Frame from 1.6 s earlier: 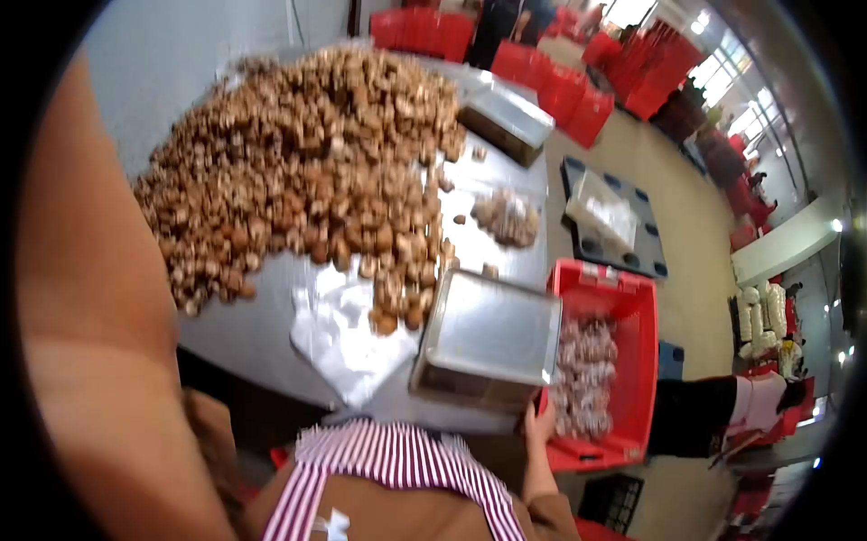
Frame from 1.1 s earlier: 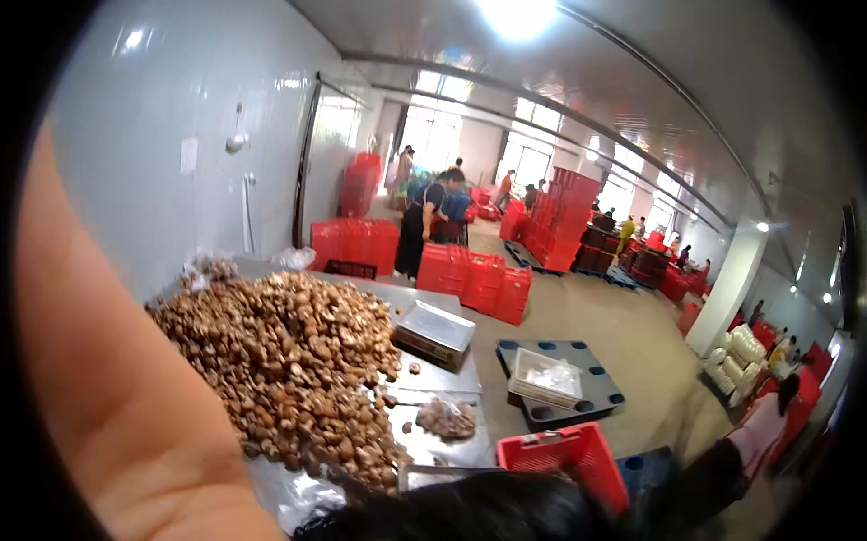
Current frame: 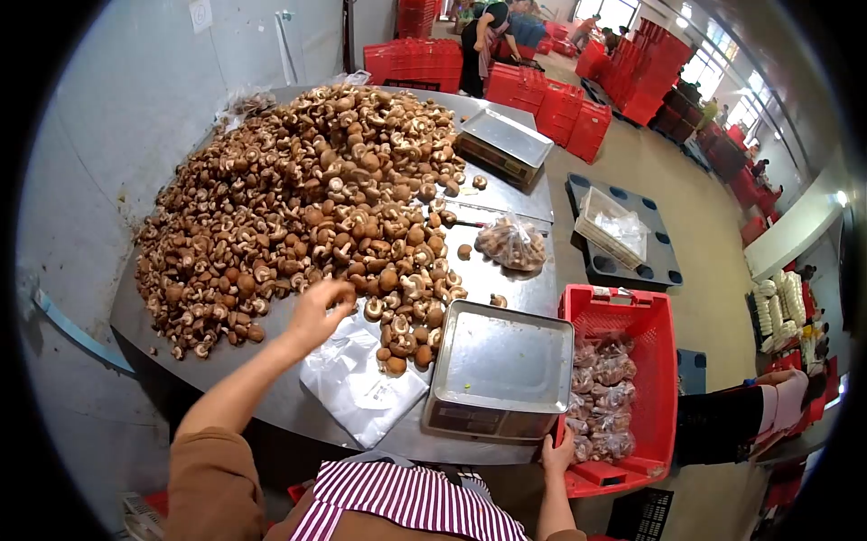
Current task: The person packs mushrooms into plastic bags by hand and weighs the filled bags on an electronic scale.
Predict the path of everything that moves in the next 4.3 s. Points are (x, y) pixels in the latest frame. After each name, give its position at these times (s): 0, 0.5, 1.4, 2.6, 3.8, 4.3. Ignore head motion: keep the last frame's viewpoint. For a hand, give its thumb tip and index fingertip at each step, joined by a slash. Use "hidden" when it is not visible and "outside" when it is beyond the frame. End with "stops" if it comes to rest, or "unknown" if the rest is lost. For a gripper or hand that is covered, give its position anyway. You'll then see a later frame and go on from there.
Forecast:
stack of empty plastic bags: (359, 381) (366, 390) (298, 381) (303, 366) stops
left hand: (348, 309)/(348, 291) (337, 378)/(330, 374) (261, 391)/(258, 391) (343, 408)/(344, 410) (330, 392)/(333, 396) (326, 387)/(328, 398)
right hand: (550, 437)/(564, 425) (407, 421)/(412, 404) (384, 399)/(385, 397) (391, 429)/(391, 419) (480, 447)/(483, 447) (491, 442)/(494, 446)

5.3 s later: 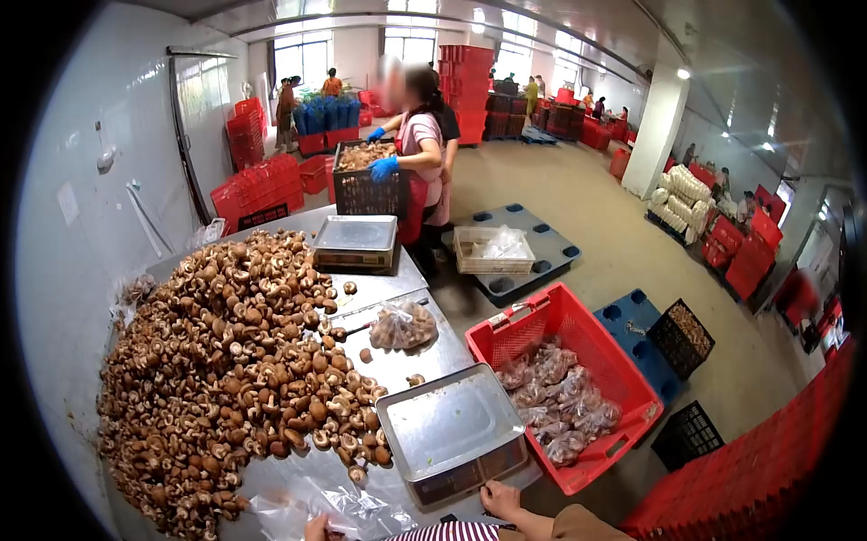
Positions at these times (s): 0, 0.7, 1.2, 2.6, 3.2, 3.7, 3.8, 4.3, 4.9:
clear plastic bag: (355, 513) (361, 511) (358, 509) (367, 513) (386, 504) (445, 494) (449, 495) (434, 497) (388, 497)
left hand: (323, 514)/(331, 520) (330, 519)/(334, 520) (328, 516)/(333, 518) (340, 516)/(340, 520) (429, 506)/(421, 498) (438, 488)/(408, 466) (443, 486)/(426, 473) (421, 479)/(416, 479) (391, 505)/(384, 506)
right hand: (483, 488)/(488, 490) (483, 488)/(489, 490) (483, 487)/(489, 490) (483, 491)/(487, 490) (417, 493)/(414, 486) (444, 475)/(443, 481) (443, 472)/(439, 478) (456, 485)/(459, 488) (384, 491)/(391, 493)

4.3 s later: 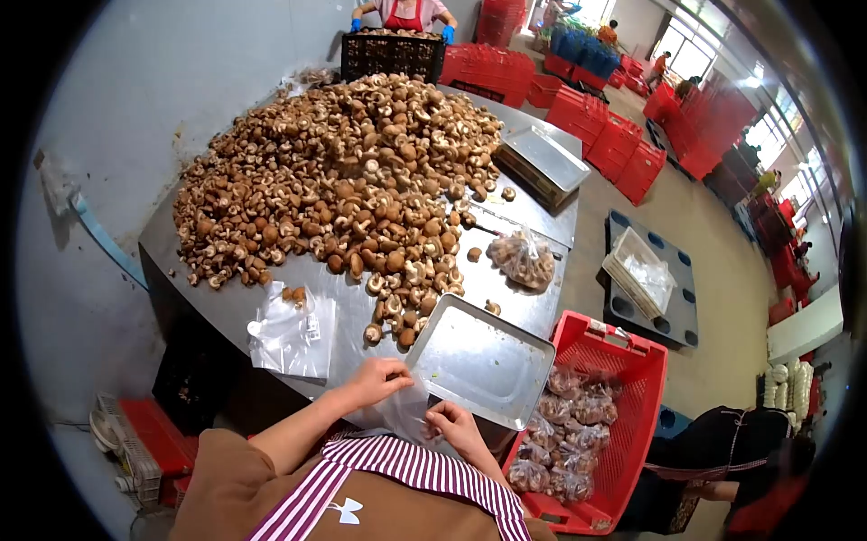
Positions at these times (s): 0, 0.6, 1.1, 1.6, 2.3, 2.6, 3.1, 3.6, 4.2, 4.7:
clear plastic bag: (402, 406) (372, 370) (326, 349) (349, 343) (347, 354) (373, 302) (377, 274) (379, 262) (366, 280) (355, 300)
left hand: (411, 382)/(407, 378) (366, 378)/(361, 374) (312, 352)/(310, 329) (308, 329)/(311, 325) (317, 316)/(333, 319) (343, 253)/(356, 264) (345, 236)/(354, 242) (355, 224)/(363, 234) (342, 258)/(356, 258) (312, 278)/(325, 273)
right hand: (428, 414)/(427, 418) (374, 363)/(377, 369) (353, 344)/(359, 353) (393, 358)/(396, 352) (389, 367)/(379, 365) (428, 304)/(411, 304) (422, 247)/(419, 257) (411, 230)/(414, 243) (387, 278)/(396, 271) (409, 306)/(408, 305)

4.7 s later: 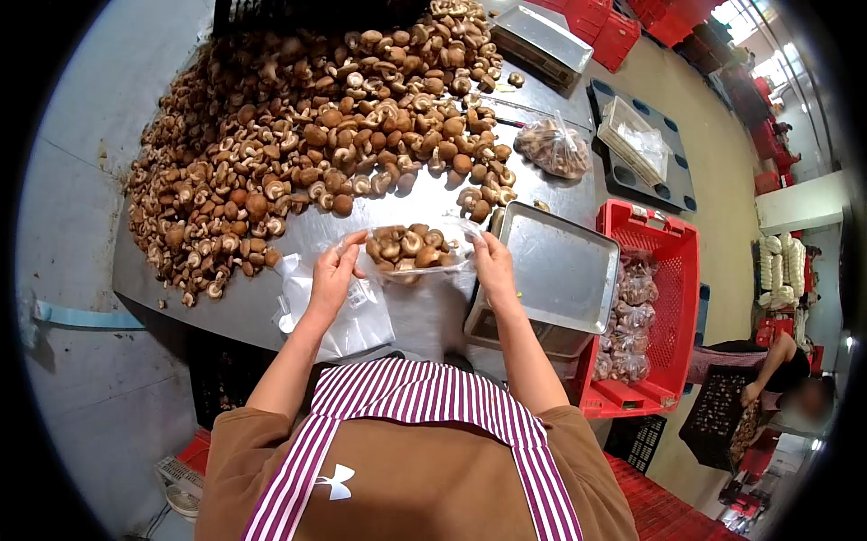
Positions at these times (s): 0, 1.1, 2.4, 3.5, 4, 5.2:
clear plastic bag: (413, 252) (564, 280) (559, 283) (582, 287) (576, 280) (579, 255)
left hand: (356, 248)/(366, 234) (512, 264)/(525, 241) (504, 272)/(504, 242) (545, 278)/(553, 268) (530, 250)/(519, 227) (518, 229)/(515, 222)
right hand: (475, 238)/(470, 236) (628, 295)/(626, 281) (592, 321)/(623, 302) (608, 299)/(624, 284) (610, 305)/(621, 296) (639, 250)/(632, 250)

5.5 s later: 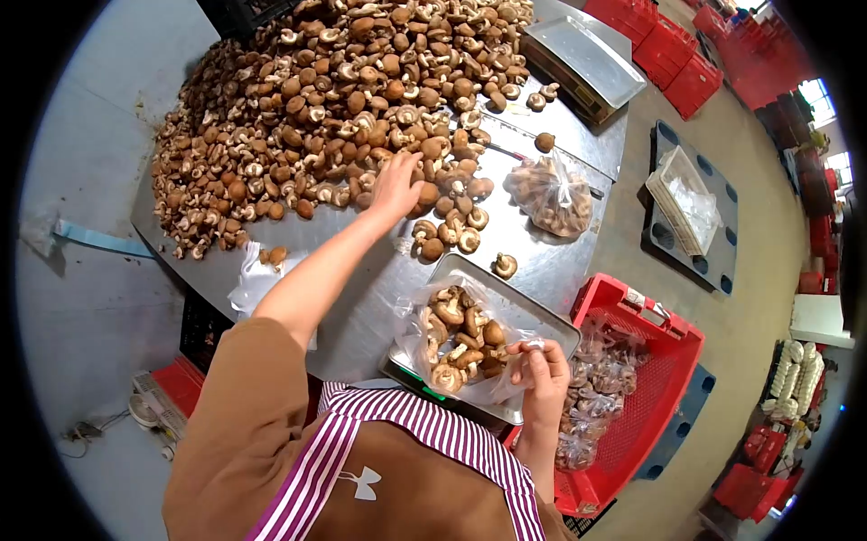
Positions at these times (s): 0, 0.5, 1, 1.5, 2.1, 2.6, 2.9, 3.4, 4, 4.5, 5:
clear plastic bag: (463, 338) (469, 341) (471, 349) (485, 377) (456, 399) (456, 399) (456, 399) (467, 387) (469, 435) (438, 417) (446, 374)
brown mushroom: hidden (421, 173) (421, 171) (469, 339) hidden hidden hidden hidden hidden hidden hidden
left hand: (420, 184)/(419, 157) (421, 188)/(421, 175) (419, 192)/(416, 184) (468, 347)/(480, 332) (412, 358)/(417, 353) (373, 359)/(369, 358) (444, 413)/(446, 408) (435, 337)/(413, 299) (452, 426)/(468, 413) (448, 420)/(453, 415) (447, 307)/(444, 316)
right hand: (534, 353)/(528, 348) (545, 348)/(537, 345) (552, 357)/(546, 343) (555, 378)/(552, 359) (562, 410)/(554, 398) (547, 433)/(541, 419) (546, 442)/(543, 429) (508, 419)/(548, 399) (503, 438)/(495, 421) (463, 428)/(468, 420) (450, 418)/(451, 421)

